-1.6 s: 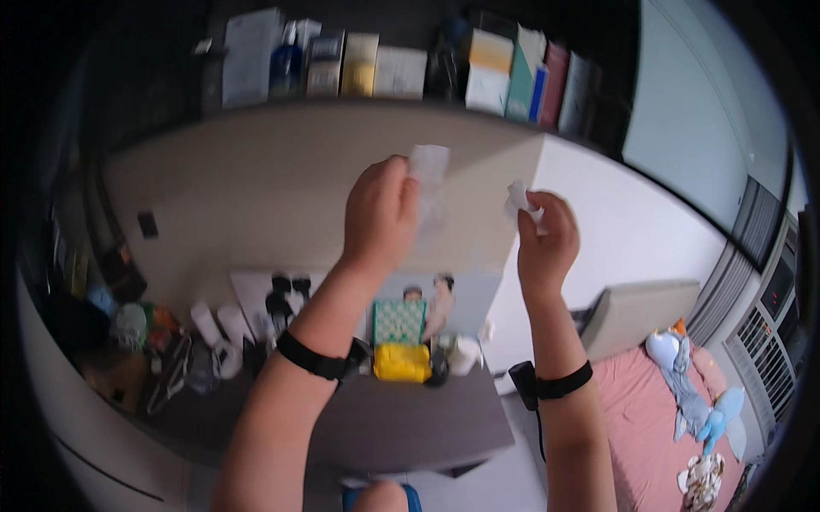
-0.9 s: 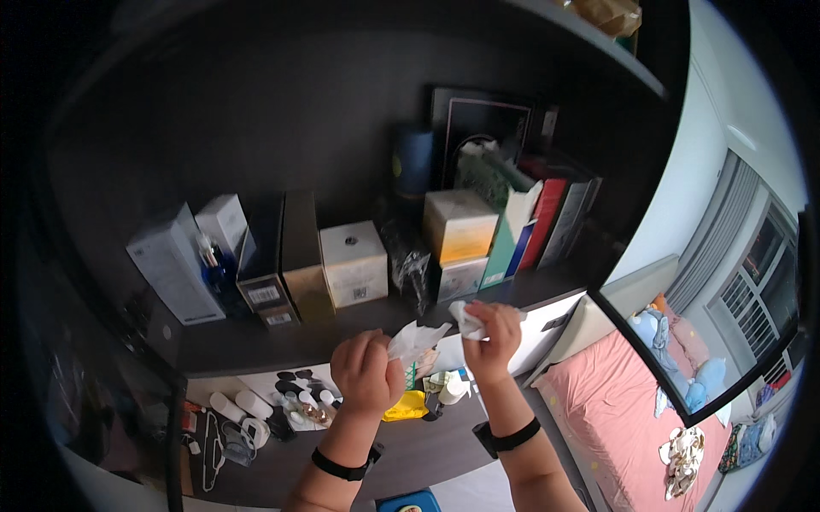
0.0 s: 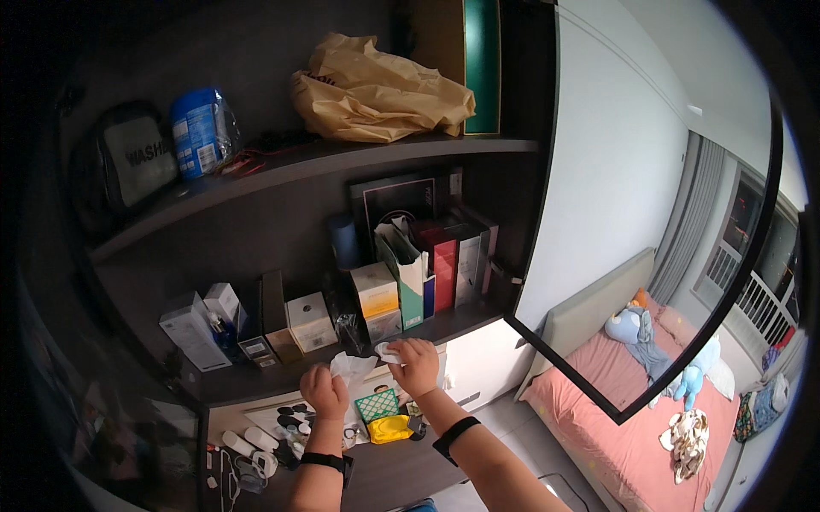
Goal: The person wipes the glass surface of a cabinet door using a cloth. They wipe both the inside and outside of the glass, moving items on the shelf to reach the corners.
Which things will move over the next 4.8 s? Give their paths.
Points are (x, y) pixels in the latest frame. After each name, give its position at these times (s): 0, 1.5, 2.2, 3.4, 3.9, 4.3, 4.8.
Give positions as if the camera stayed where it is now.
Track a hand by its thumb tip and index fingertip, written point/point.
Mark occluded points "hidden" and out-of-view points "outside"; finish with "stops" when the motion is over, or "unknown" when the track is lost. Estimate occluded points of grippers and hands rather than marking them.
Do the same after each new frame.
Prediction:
white cleaning wipe: (351, 369) (651, 149) (567, 119) (577, 128) stops
white cleaning wipe: (388, 353) (765, 158) hidden outside hidden hidden hidden
left hand: (335, 373)/(329, 376) (676, 187)/(676, 151) (555, 109)/(547, 115) (561, 112)/(559, 124) (552, 112)/(551, 124) stops
right hand: (392, 359)/(395, 347) (772, 136)/(758, 149) unknown

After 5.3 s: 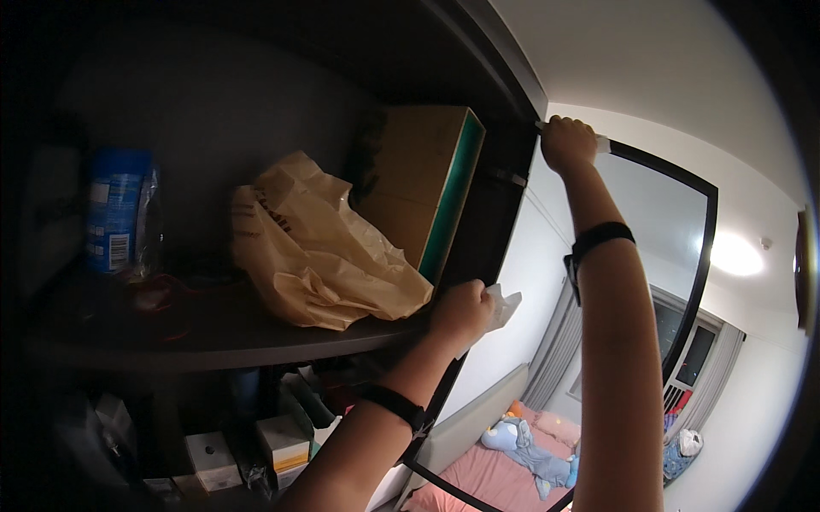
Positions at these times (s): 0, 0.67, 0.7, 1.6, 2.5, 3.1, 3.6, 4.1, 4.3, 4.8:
white cleaning wipe: (501, 307) (484, 299) (485, 300) (381, 456) outside outside outside outside outside outside
white cleaning wipe: (597, 142) (610, 137) (620, 139) (447, 435) (408, 493) (434, 509) outside outside outside (426, 500)
left hand: (485, 290)/(476, 299) (480, 289)/(474, 295) (478, 288)/(472, 294) (377, 437)/(384, 434) (395, 510)/(393, 496) outside outside/(383, 511) outside/(404, 508) outside/(410, 507) (419, 507)/(425, 497)
right hand: (559, 131)/(563, 133) (611, 134)/(616, 141) (621, 138)/(625, 144) (477, 417)/(453, 408) (426, 484)/(414, 478) (449, 499)/(436, 497) (466, 498)/(454, 492) outside/(412, 511) (428, 511)/(421, 501) (442, 494)/(439, 491)

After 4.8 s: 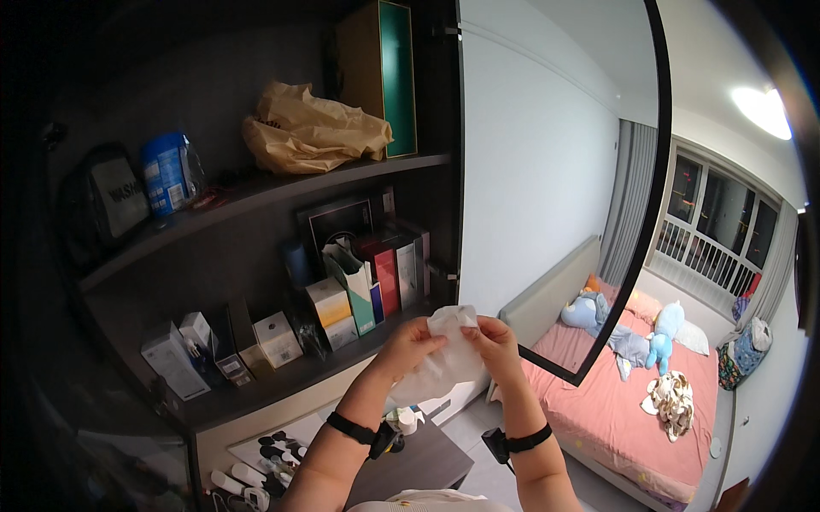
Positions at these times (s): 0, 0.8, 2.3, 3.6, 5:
white cleaning wipe: (423, 381) (406, 329) (383, 192) (268, 354) (331, 421)
white cleaning wipe: (454, 335) (464, 246) (439, 24) (332, 242) (365, 417)
left hand: (447, 342)/(453, 334) (428, 290)/(426, 288) (394, 144)/(383, 153) (252, 302)/(250, 303) (284, 407)/(306, 399)
right hand: (469, 328)/(466, 326) (470, 237)/(469, 236) (446, 21)/(445, 20) (353, 249)/(337, 231) (352, 407)/(340, 393)

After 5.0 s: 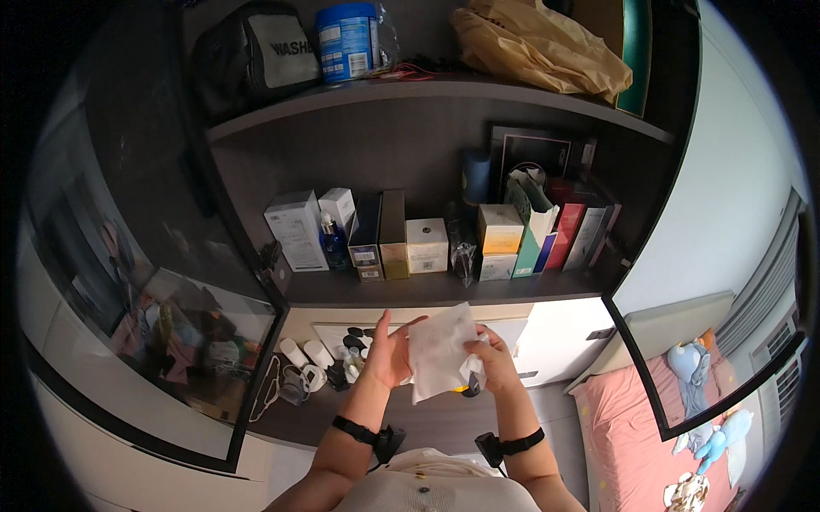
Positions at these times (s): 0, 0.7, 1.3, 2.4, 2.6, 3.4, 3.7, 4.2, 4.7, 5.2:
white cleaning wipe: (439, 351) (456, 348) (442, 355) (431, 346) (436, 350) (415, 357) (412, 370) (426, 378) (414, 363) (388, 354)
white cleaning wipe: (474, 362) (500, 343) (492, 369) (479, 368) (475, 361) (463, 337) (451, 340) (449, 342) (469, 330) (461, 341)
left hand: (399, 317)/(426, 318) (429, 343)/(439, 340) (427, 347)/(436, 339) (414, 339)/(423, 330) (427, 345)/(436, 334) (409, 338)/(414, 332) (424, 358)/(431, 350) (444, 376)/(445, 355) (427, 359)/(429, 342) (392, 331)/(401, 331)
right hand: (468, 347)/(463, 327) (491, 346)/(495, 327) (501, 359)/(491, 350) (455, 376)/(455, 378) (460, 375)/(451, 372) (465, 352)/(464, 342) (468, 348)/(474, 332) (463, 358)/(460, 349) (489, 347)/(480, 334) (491, 341)/(479, 330)

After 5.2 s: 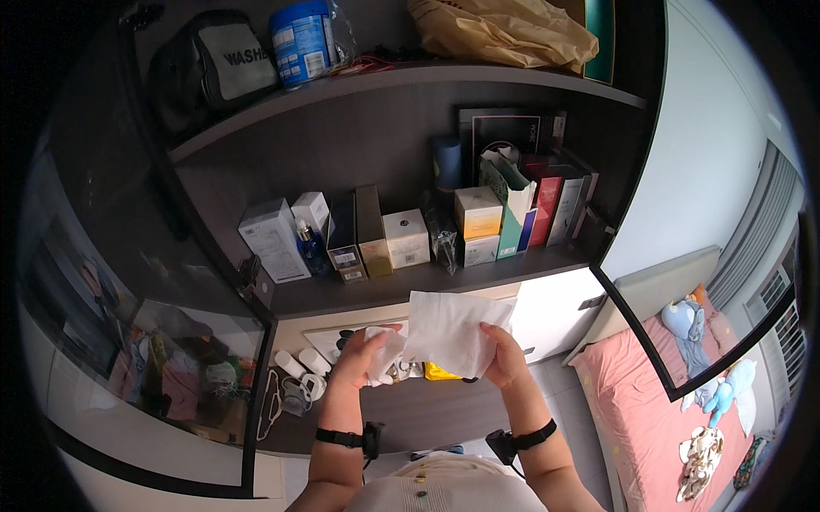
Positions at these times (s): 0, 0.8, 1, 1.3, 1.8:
white cleaning wipe: (383, 353) (415, 377) (411, 363) (420, 359) (405, 359)
white cleaning wipe: (455, 330) (452, 349) (456, 339) (454, 327) (439, 344)
left hand: (384, 330)/(393, 329) (426, 351)/(441, 337) (411, 341)/(432, 334) (437, 348)/(435, 327) (420, 342)/(410, 344)
right hand: (485, 326)/(472, 317) (463, 338)/(455, 333) (465, 333)/(460, 325) (455, 348)/(464, 343) (465, 347)/(460, 342)

